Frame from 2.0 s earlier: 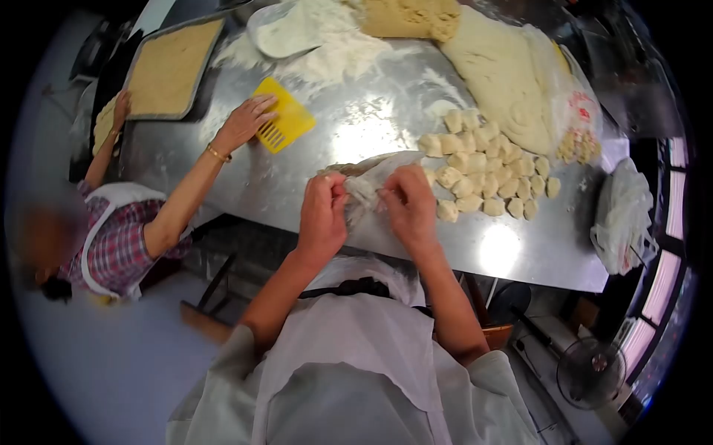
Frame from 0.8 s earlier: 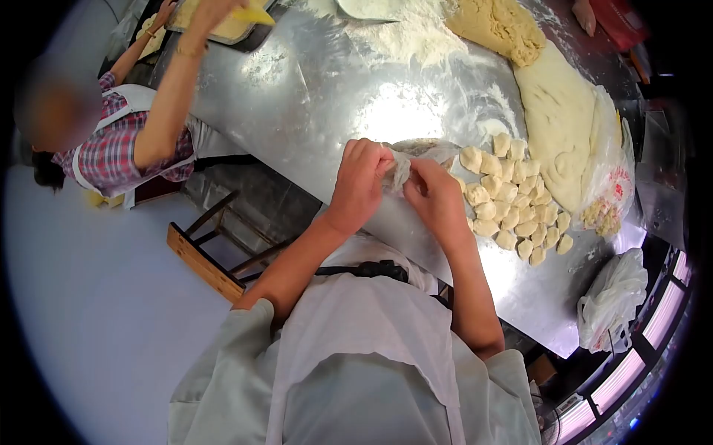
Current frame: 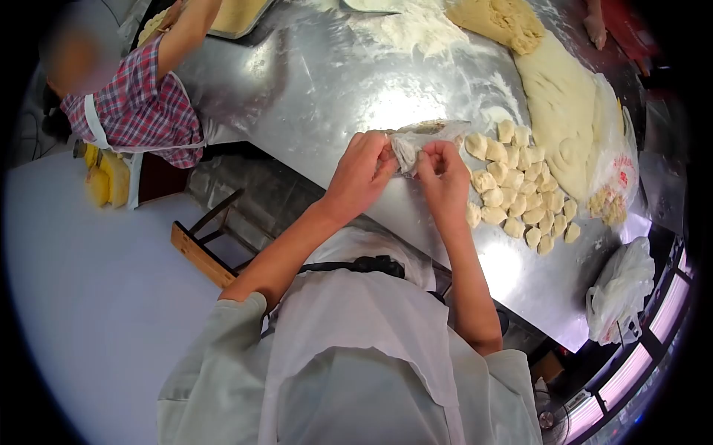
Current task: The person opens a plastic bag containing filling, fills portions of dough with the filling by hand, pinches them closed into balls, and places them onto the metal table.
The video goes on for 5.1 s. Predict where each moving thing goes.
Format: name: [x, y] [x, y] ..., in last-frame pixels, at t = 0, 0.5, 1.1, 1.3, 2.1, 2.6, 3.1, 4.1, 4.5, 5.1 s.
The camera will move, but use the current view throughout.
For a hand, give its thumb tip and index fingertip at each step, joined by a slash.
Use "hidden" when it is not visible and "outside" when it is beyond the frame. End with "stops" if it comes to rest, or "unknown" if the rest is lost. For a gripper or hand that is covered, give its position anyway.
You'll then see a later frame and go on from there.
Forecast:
clear plastic bag of dark filling: [417, 144] [407, 150] [401, 156] [396, 156] [405, 153] [391, 151] [393, 151] [389, 147] [379, 153] [393, 155]
left hand: [391, 161]/[389, 149] [381, 162]/[382, 156] [376, 149]/[382, 146] [373, 155]/[380, 150] [377, 148]/[375, 143] [377, 138]/[373, 132] [342, 122]/[342, 126] [339, 134]/[329, 137] [339, 139]/[335, 131] [366, 185]/[361, 181]
right hand: [419, 159]/[424, 151] [415, 168]/[420, 158] [410, 176]/[419, 170] [411, 164]/[419, 157] [415, 172]/[421, 153] [403, 163]/[411, 162] [450, 174]/[446, 173] [455, 179]/[447, 180] [401, 184]/[419, 190] [387, 216]/[396, 208]

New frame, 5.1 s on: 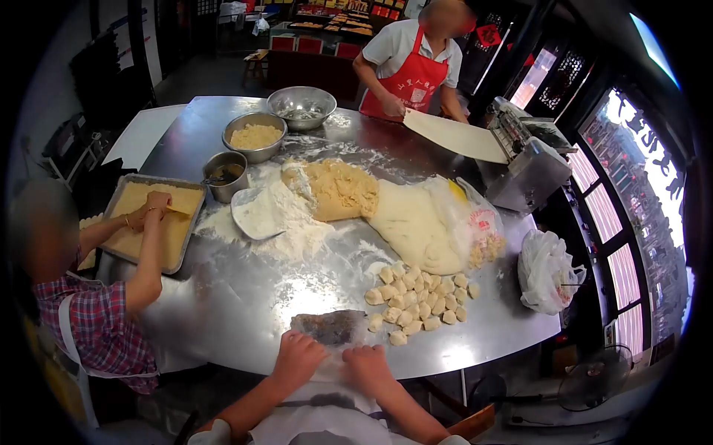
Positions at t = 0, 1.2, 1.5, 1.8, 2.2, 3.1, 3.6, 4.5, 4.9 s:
clear plastic bag of dark filling: [330, 332] [331, 333] [329, 335] [335, 331] [329, 326] [325, 322] [322, 314] [322, 296] [322, 296]
left hand: [326, 356]/[321, 355] [312, 348]/[318, 336] [321, 348]/[309, 309] [325, 342]/[316, 305] [308, 341]/[315, 338] [303, 334]/[295, 304] [299, 325]/[294, 301] [284, 340]/[257, 318] [343, 363]/[319, 328]
right hand: [347, 368]/[349, 361] [365, 330]/[367, 327] [363, 331]/[364, 324] [343, 344]/[353, 325] [329, 350]/[328, 347] [341, 340]/[341, 307] [344, 326]/[340, 298] [365, 350]/[364, 343] [380, 355]/[376, 352]

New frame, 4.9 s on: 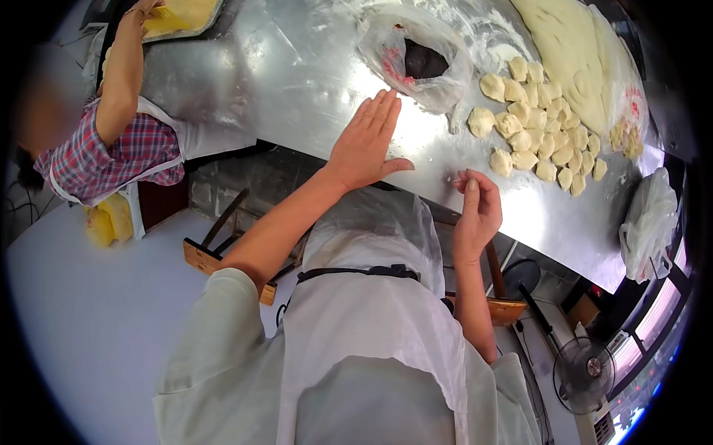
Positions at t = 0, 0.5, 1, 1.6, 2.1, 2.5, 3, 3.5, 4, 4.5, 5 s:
clear plastic bag of dark filling: [416, 58] [416, 58] [416, 58] [416, 58] [416, 58] [413, 54] [402, 62] [569, 149] [627, 196] [628, 194] [617, 186]
left hand: [414, 168]/[397, 101] [440, 214]/[458, 151] [425, 250]/[439, 234] [438, 276]/[454, 262] [363, 93]/[352, 66] [389, 35]/[370, 20] [363, 47]/[359, 34] [572, 140]/[562, 110] [634, 191]/[629, 176] [628, 197]/[619, 166] [618, 179]/[618, 170]
right hand: [473, 182]/[469, 173] [495, 221]/[492, 210] [477, 248]/[477, 237] [488, 260]/[489, 251] [484, 215]/[488, 202] [438, 95]/[463, 88] [450, 89]/[447, 89] [596, 188]/[589, 175] [635, 224]/[633, 214] [631, 233]/[637, 226] [630, 181]/[631, 174]

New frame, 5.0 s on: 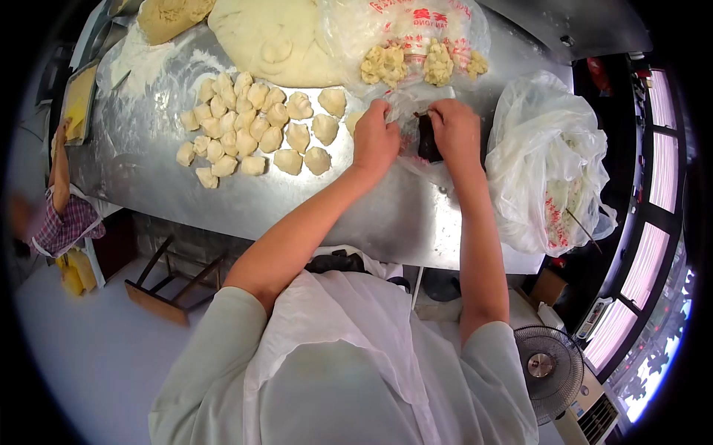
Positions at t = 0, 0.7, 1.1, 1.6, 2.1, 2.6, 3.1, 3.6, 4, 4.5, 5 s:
clear plastic bag of dark filling: [420, 131] [433, 130] [430, 123] [419, 119] [430, 128] [424, 132] [420, 137] [423, 137] [413, 136] [404, 142] [389, 138]
left hand: [390, 122]/[387, 110] [434, 118]/[418, 91] [427, 109]/[421, 100] [407, 96]/[403, 99] [427, 98]/[424, 93] [423, 116]/[416, 97] [425, 112]/[429, 120] [431, 123]/[424, 122] [412, 115]/[402, 115] [419, 117]/[417, 121] [383, 108]/[385, 113]
right hand: [434, 114]/[435, 104] [460, 97]/[456, 100] [471, 92]/[461, 89] [452, 129]/[467, 114] [448, 151]/[464, 137] [417, 153]/[449, 132] [419, 159]/[446, 137] [427, 158]/[446, 138] [413, 155]/[435, 136] [417, 154]/[426, 135] [414, 151]/[415, 132]

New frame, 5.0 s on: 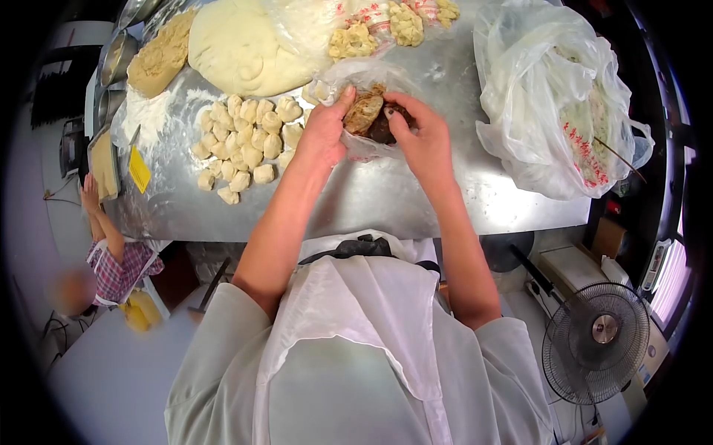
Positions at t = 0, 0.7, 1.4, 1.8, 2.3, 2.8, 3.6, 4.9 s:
clear plastic bag of dark filling: [371, 111] [359, 110] [379, 116] [402, 116] [407, 122] [404, 120] [401, 119] [392, 120]
left hand: [351, 84]/[360, 88] [327, 81]/[336, 79] [373, 126]/[368, 114] [387, 125]/[384, 114] [395, 139]/[386, 124] [392, 137]/[385, 124] [391, 124]/[383, 120] [358, 107]/[349, 98]
right hand: [393, 115]/[389, 96] [386, 122]/[383, 99] [401, 125]/[397, 115] [420, 129]/[414, 117] [433, 147]/[434, 135] [431, 133]/[435, 127] [419, 128]/[417, 118] [386, 129]/[392, 109]

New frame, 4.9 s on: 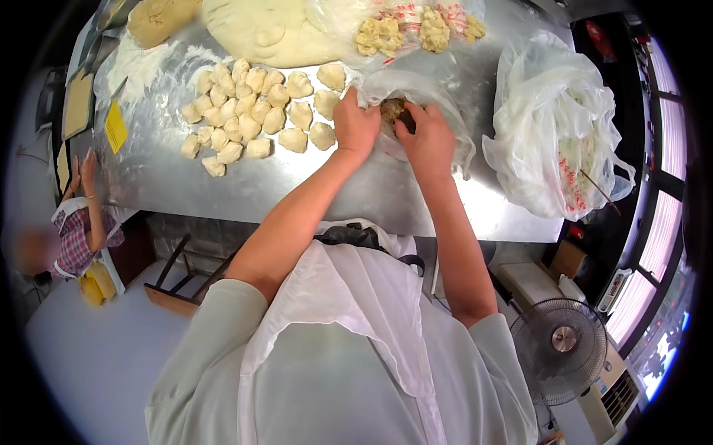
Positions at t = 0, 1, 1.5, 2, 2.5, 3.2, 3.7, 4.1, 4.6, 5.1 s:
left hand: [376, 98]/[366, 88] [380, 97]/[378, 89] [402, 109]/[394, 86] [385, 104]/[381, 92] [388, 100]/[386, 88] [396, 95]/[390, 89] [391, 90]/[389, 84] [396, 90]/[394, 76] [377, 106]/[362, 74] [313, 207]/[326, 193]
right hand: [399, 125]/[408, 107] [406, 113]/[406, 94] [409, 108]/[406, 95] [413, 105]/[404, 95] [407, 107]/[409, 96] [407, 107]/[415, 98] [425, 95]/[421, 95] [449, 101]/[426, 88] [447, 214]/[431, 204] [376, 228]/[373, 209]

